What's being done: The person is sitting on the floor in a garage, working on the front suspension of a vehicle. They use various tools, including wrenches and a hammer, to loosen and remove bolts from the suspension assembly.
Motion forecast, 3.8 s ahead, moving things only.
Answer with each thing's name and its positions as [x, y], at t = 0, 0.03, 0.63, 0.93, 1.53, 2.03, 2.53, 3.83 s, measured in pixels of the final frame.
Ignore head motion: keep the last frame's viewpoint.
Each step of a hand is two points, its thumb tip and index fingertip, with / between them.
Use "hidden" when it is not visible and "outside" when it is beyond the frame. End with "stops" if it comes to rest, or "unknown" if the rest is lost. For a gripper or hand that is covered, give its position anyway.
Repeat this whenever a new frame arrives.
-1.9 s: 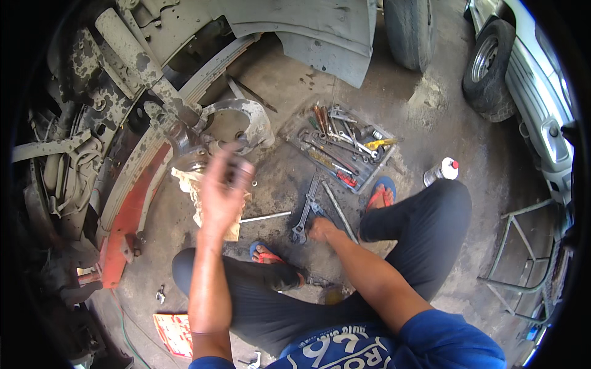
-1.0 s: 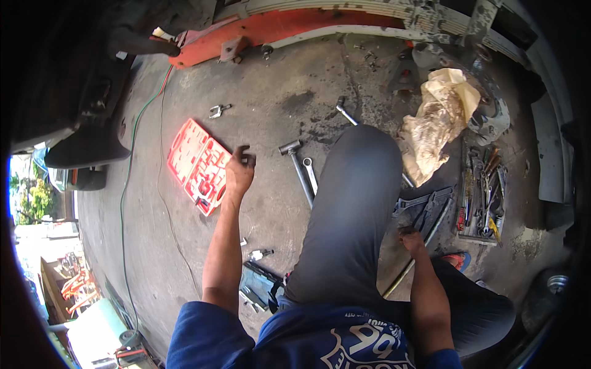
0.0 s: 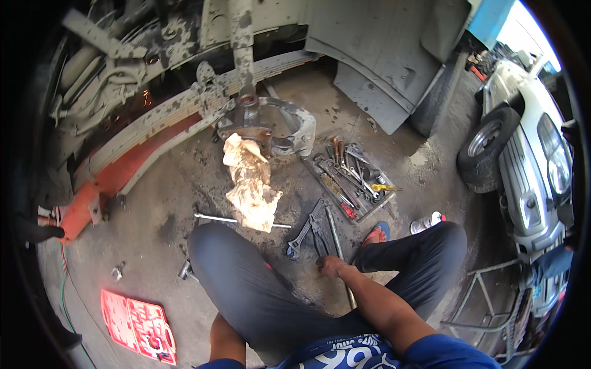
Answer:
large silver combination wrench: hidden hidden [183, 311] [291, 183] [335, 168] [330, 162] [336, 155] [341, 155]
left hand: [239, 272]/[235, 272] [238, 272]/[235, 272] [145, 276]/[144, 271] [270, 180]/[278, 183] [328, 157]/[333, 159] [328, 159]/[325, 159] [327, 158]/[309, 146] [311, 171]/[296, 139]
right hand: [319, 269]/[317, 263] [319, 268]/[317, 263] [324, 192]/[326, 188] [342, 151]/[315, 169] [351, 194]/[353, 182] [347, 190]/[349, 176] [358, 177]/[353, 161] [365, 173]/[353, 157]

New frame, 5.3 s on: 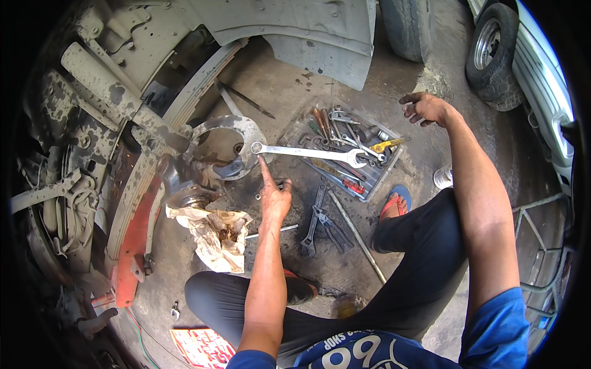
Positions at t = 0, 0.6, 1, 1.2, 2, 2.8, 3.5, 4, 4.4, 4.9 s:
metal-handled hammer: [203, 304] [203, 304] [203, 304] [203, 304] [203, 304] [224, 329] [291, 263] [316, 203] [328, 222] [392, 149]
left hand: [288, 183]/[256, 158] [288, 183]/[257, 156] [292, 185]/[279, 168] [261, 212]/[250, 184] [290, 334]/[288, 334] [233, 314]/[237, 311] [262, 303]/[241, 290] [215, 233]/[186, 230] [204, 224]/[191, 207] [265, 149]/[267, 137]
right hand: [408, 113]/[402, 105] [409, 122]/[403, 115] [406, 150]/[401, 144] [399, 141]/[390, 133] [394, 161]/[389, 151] [305, 251]/[297, 230] [264, 218]/[269, 220] [313, 214]/[320, 210] [331, 225]/[340, 211] [398, 158]/[400, 147]

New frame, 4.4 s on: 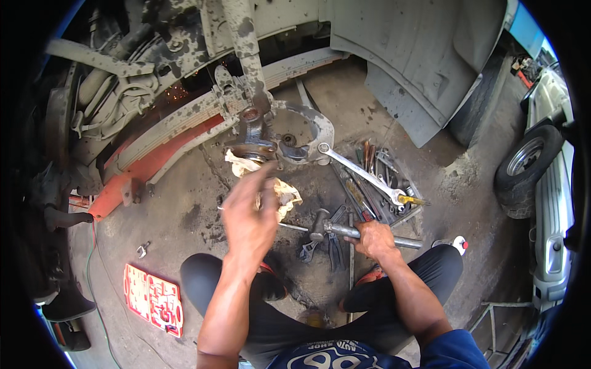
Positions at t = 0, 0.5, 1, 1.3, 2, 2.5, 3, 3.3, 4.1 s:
large silver combination wrench: [362, 172] [362, 172] [362, 172] [362, 172] [362, 172] [362, 172] [362, 156] stops
metal-handled hammer: [362, 234] [430, 202] [384, 229] [388, 236] [393, 217] [376, 267] [365, 257] [361, 260] [360, 261]
left hand: [270, 184]/[267, 164] [326, 152]/[331, 144] [329, 152]/[334, 143] [330, 150]/[333, 143] [328, 148]/[331, 139] [332, 160]/[334, 141] [345, 161]/[354, 147] [362, 157]/[360, 154] [357, 156]/[368, 150]
right hand: [348, 241]/[360, 233] [430, 211]/[434, 203] [392, 226]/[396, 224] [393, 236]/[395, 235] [399, 219]/[403, 216] [378, 269]/[380, 265] [367, 260]/[366, 258] [364, 265]/[362, 262] [362, 262]/[361, 260]

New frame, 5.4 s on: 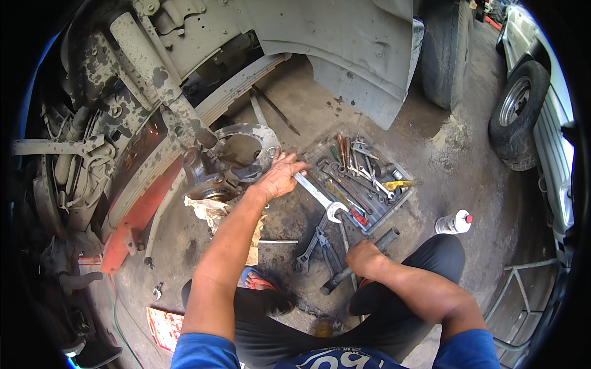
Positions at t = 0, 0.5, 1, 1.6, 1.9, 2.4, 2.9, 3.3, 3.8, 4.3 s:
large silver combination wrench: [309, 186] [316, 184] [314, 182] [290, 178] [290, 178] [290, 178] [290, 178] [290, 178] [290, 178] [295, 152]
metal-handled hammer: [358, 264] [360, 264] [357, 266] [269, 284] [247, 327] [245, 298] [274, 271] [363, 180] [314, 294] [319, 297]
left hand: [300, 176]/[309, 168] [307, 181]/[301, 166] [285, 175]/[284, 160] [205, 188]/[200, 168] [139, 188]/[135, 174] [117, 208]/[112, 199] [117, 208]/[110, 199] [118, 210]/[111, 200] [181, 184]/[166, 165] [237, 201]/[229, 176]
right hand: [360, 267]/[358, 262] [361, 266]/[360, 262] [369, 261]/[369, 257] [329, 252]/[326, 242] [312, 283]/[312, 277] [301, 261]/[304, 257] [323, 241]/[325, 237] [388, 162]/[390, 158] [329, 292]/[329, 288] [307, 166]/[300, 138]

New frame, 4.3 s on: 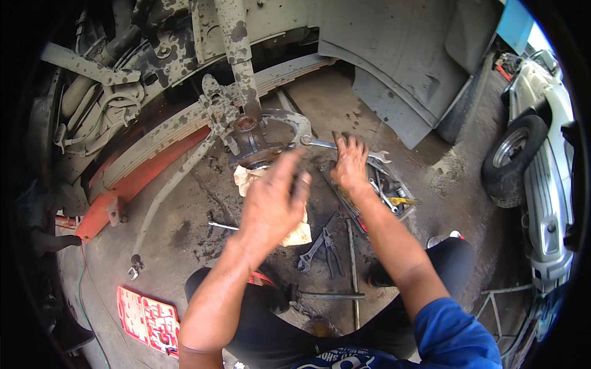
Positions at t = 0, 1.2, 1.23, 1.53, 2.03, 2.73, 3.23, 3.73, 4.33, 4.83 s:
large silver combination wrench: [346, 148] [341, 139] [340, 136] [369, 118] [362, 144] [359, 130] [333, 156] [305, 182] [323, 179] [323, 177]
left hand: [305, 178]/[303, 151] [345, 223]/[355, 198] [347, 231]/[359, 207] [341, 268]/[353, 251] [321, 265]/[330, 259] [307, 272]/[316, 265] [323, 267]/[328, 262] [328, 270]/[329, 268] [329, 273]/[332, 268] [329, 279]/[332, 274]
right hand: [336, 166]/[338, 139] [329, 147]/[325, 138] [328, 146]/[325, 138] [363, 121]/[361, 116] [380, 144]/[380, 138] [354, 127]/[350, 124] [332, 158]/[335, 158] [307, 167]/[308, 169] [323, 165]/[323, 163] [312, 163]/[320, 152]

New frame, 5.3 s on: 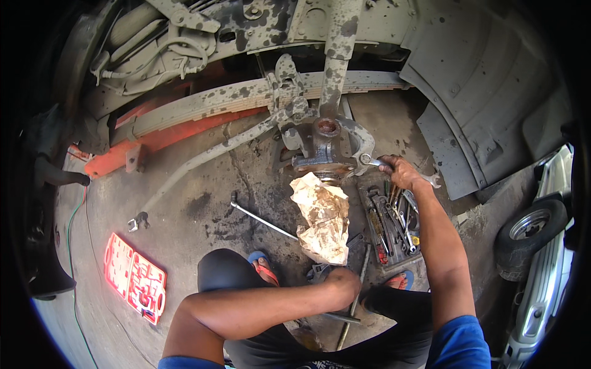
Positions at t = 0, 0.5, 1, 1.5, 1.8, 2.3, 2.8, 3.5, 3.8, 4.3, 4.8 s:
large silver combination wrench: [399, 169] [379, 197] [388, 186] [385, 201] [380, 209] [397, 184] [367, 205] [395, 199] [369, 206] [391, 197] [380, 209]
right hand: [380, 167]/[380, 161] [369, 174]/[368, 173] [375, 173]/[372, 175] [372, 167]/[372, 173] [373, 165]/[372, 174] [376, 165]/[379, 170] [364, 165]/[363, 172] [376, 172]/[374, 172] [364, 168]/[362, 175] [371, 168]/[372, 173] [365, 173]/[366, 175]

